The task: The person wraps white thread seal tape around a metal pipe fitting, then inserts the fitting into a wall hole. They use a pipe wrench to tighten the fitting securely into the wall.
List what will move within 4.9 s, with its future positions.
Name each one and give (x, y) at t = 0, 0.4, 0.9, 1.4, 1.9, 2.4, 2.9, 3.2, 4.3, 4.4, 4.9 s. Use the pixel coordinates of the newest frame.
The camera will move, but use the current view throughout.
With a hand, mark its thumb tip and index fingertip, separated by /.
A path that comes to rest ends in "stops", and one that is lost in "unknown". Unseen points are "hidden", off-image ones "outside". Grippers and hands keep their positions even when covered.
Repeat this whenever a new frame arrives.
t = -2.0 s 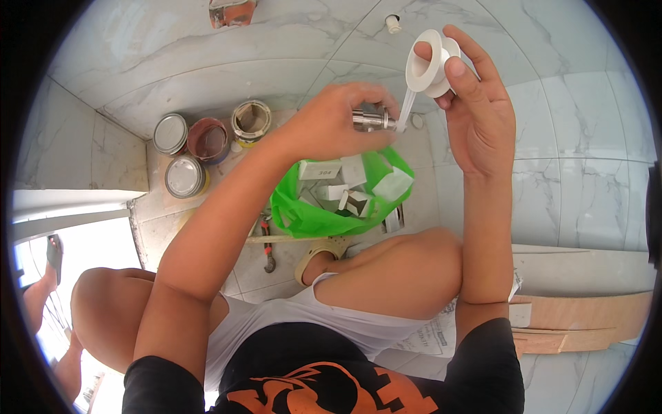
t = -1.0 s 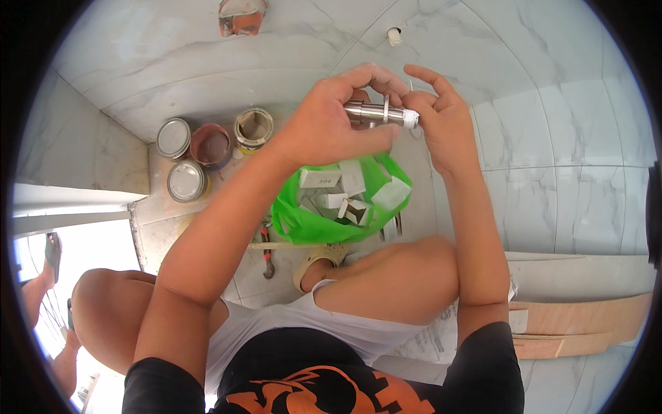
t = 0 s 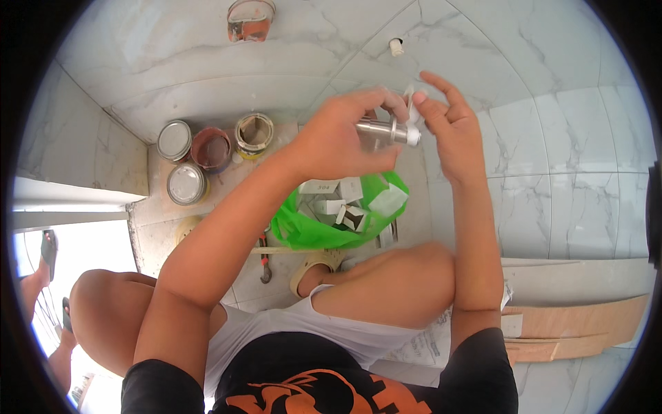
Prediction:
chrome angle valve fitting: (381, 129) (356, 86) (359, 94) (361, 98) (357, 97) (376, 127) (364, 116) (372, 100) (357, 86) (353, 84) (340, 79)
white thread seal tape roll: (413, 106) (399, 107) (405, 116) (405, 127) (406, 122) (419, 101) (410, 107) (402, 123) (390, 95) (385, 91) (397, 108)
left hand: (391, 150)/(400, 121) (382, 96)/(373, 70) (381, 105)/(375, 84) (378, 111)/(379, 80) (377, 107)/(370, 79) (387, 146)/(389, 108) (385, 132)/(393, 95) (377, 107)/(387, 85) (363, 67)/(367, 62) (359, 63)/(363, 57) (366, 78)/(360, 64)
right hand: (416, 94)/(420, 74) (400, 101)/(399, 78) (395, 121)/(397, 87) (396, 133)/(398, 83) (396, 134)/(400, 86) (419, 97)/(422, 73) (418, 108)/(413, 79) (411, 114)/(407, 83) (384, 113)/(394, 93) (381, 113)/(392, 97) (389, 123)/(387, 116)

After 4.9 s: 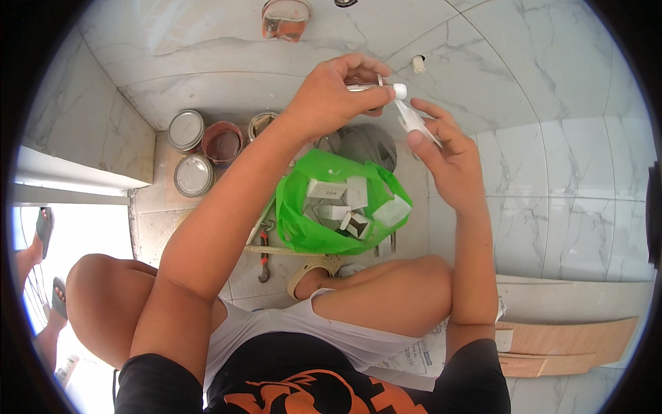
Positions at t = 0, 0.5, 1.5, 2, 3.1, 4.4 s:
chrome angle valve fitting: (365, 90) (382, 120) (382, 104) (385, 110) (364, 93) (406, 129)
white thread seal tape roll: (418, 125) (437, 121) (405, 125) (422, 123) (393, 132) (433, 112)
left hand: (392, 93)/(386, 78) (398, 139)/(395, 111) (375, 73)/(377, 68) (376, 88)/(377, 78) (353, 70)/(351, 63) (400, 103)/(410, 91)
right hand: (409, 139)/(407, 131) (456, 114)/(417, 114) (396, 138)/(390, 127) (430, 116)/(410, 127) (397, 140)/(384, 138) (466, 96)/(420, 98)

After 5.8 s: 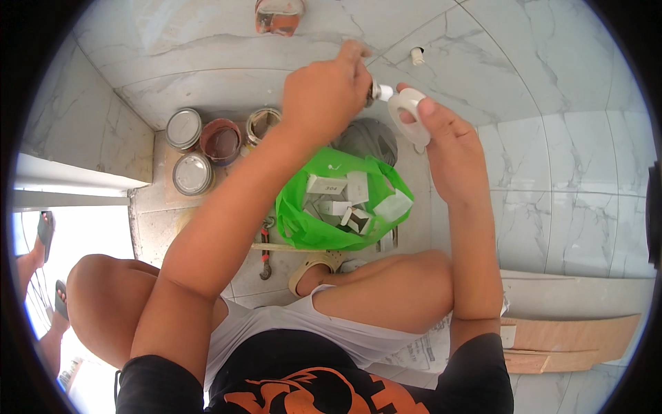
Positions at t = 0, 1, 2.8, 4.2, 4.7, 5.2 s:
chrome angle valve fitting: (372, 91) (366, 77) (369, 85) (400, 106) (398, 99) (403, 100)
white thread seal tape roll: (411, 116) (400, 115) (404, 115) (419, 94) (432, 107) (417, 120)
left hand: (360, 68)/(361, 53) (354, 56)/(353, 48) (352, 62)/(349, 56) (387, 81)/(387, 65) (384, 76)/(388, 55) (389, 75)/(389, 56)
right hand: (424, 105)/(399, 109) (397, 119)/(388, 109) (392, 122)/(399, 115) (419, 99)/(430, 76) (431, 100)/(451, 66) (419, 96)/(416, 86)

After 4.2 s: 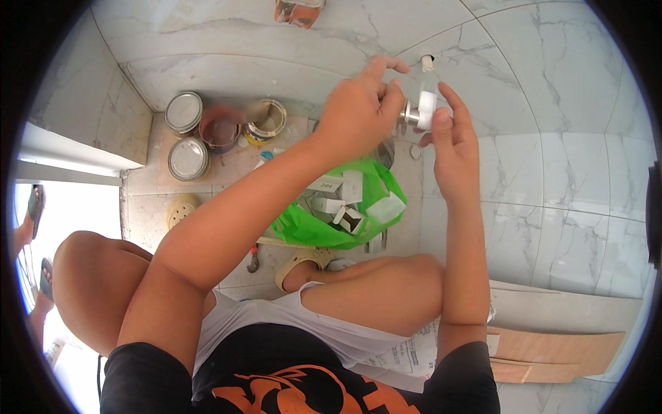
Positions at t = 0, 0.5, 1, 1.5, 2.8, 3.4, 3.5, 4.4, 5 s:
chrome angle valve fitting: (407, 114) (406, 106) (411, 108) (414, 136) (407, 109) (393, 94) (393, 99) (405, 136) (397, 137)
white thread seal tape roll: (427, 103) (439, 118) (422, 129) (453, 110) (408, 139) (410, 120) (415, 118) (452, 121) (423, 127)
left hand: (397, 87)/(398, 72) (394, 82)/(401, 62) (400, 82)/(402, 63) (406, 105)/(416, 83) (396, 83)/(397, 66) (384, 70)/(380, 58) (388, 77)/(386, 64) (418, 136)/(417, 109) (423, 156)/(410, 113)
right hand: (427, 109)/(439, 87) (441, 111)/(461, 80) (428, 106)/(424, 95) (459, 100)/(464, 77) (439, 103)/(415, 104) (424, 111)/(421, 94) (418, 111)/(422, 93) (466, 90)/(461, 96) (424, 105)/(423, 103)

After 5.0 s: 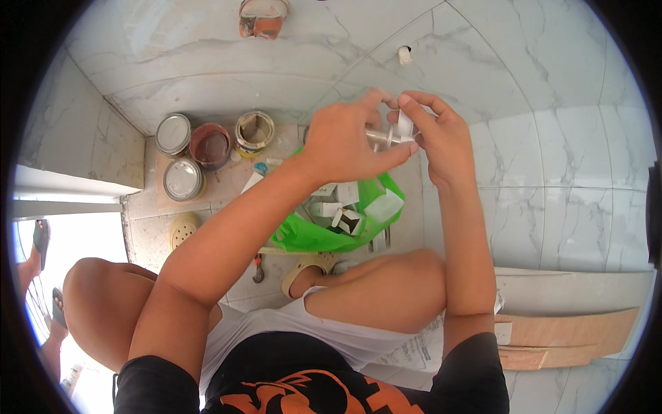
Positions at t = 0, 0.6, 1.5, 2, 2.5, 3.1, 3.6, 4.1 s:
chrome angle valve fitting: (380, 136) (378, 129) (350, 84) (392, 141) (360, 90) (382, 113) (387, 125) (384, 110)
white thread seal tape roll: (405, 121) (408, 113) (377, 120) (408, 116) (380, 118) (413, 112) (411, 111) (420, 100)
left hand: (408, 151)/(391, 109) (410, 145)/(391, 103) (333, 61)/(336, 66) (384, 106)/(389, 95) (343, 64)/(340, 57) (372, 90)/(371, 77) (379, 92)/(382, 78) (371, 82)/(376, 65)
right hand: (403, 99)/(404, 97) (409, 92)/(404, 94) (372, 133)/(382, 94) (411, 92)/(416, 77) (385, 117)/(388, 91) (427, 85)/(419, 79) (416, 86)/(410, 84) (423, 89)/(429, 65)

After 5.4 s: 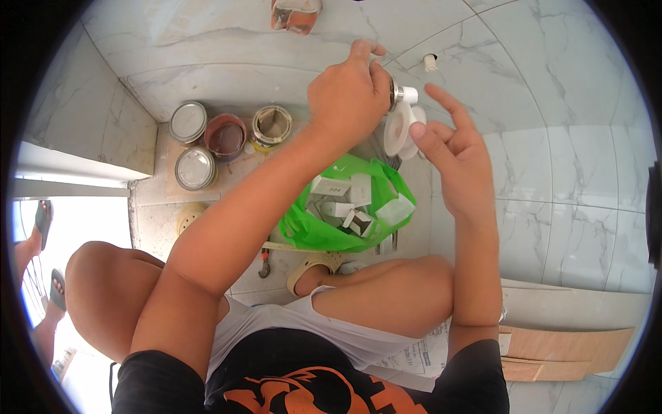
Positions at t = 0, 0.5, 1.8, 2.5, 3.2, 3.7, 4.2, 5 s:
chrome angle valve fitting: (394, 93) (403, 107) (416, 134) (412, 126) (403, 111) (403, 99) (418, 132) (420, 137)
white thread seal tape roll: (404, 130) (443, 116) (435, 132) (449, 112) (433, 123) (415, 133) (435, 115) (432, 125)
left hand: (379, 67)/(378, 55) (393, 82)/(398, 66) (410, 105)/(416, 88) (403, 97)/(411, 76) (392, 85)/(394, 66) (388, 72)/(391, 54) (407, 95)/(418, 76) (415, 107)/(426, 88)
right hand: (416, 121)/(423, 94) (474, 103)/(451, 87) (440, 101)/(438, 98) (462, 97)/(456, 78) (436, 111)/(443, 81) (425, 108)/(416, 97) (452, 92)/(431, 94) (440, 99)/(438, 95)

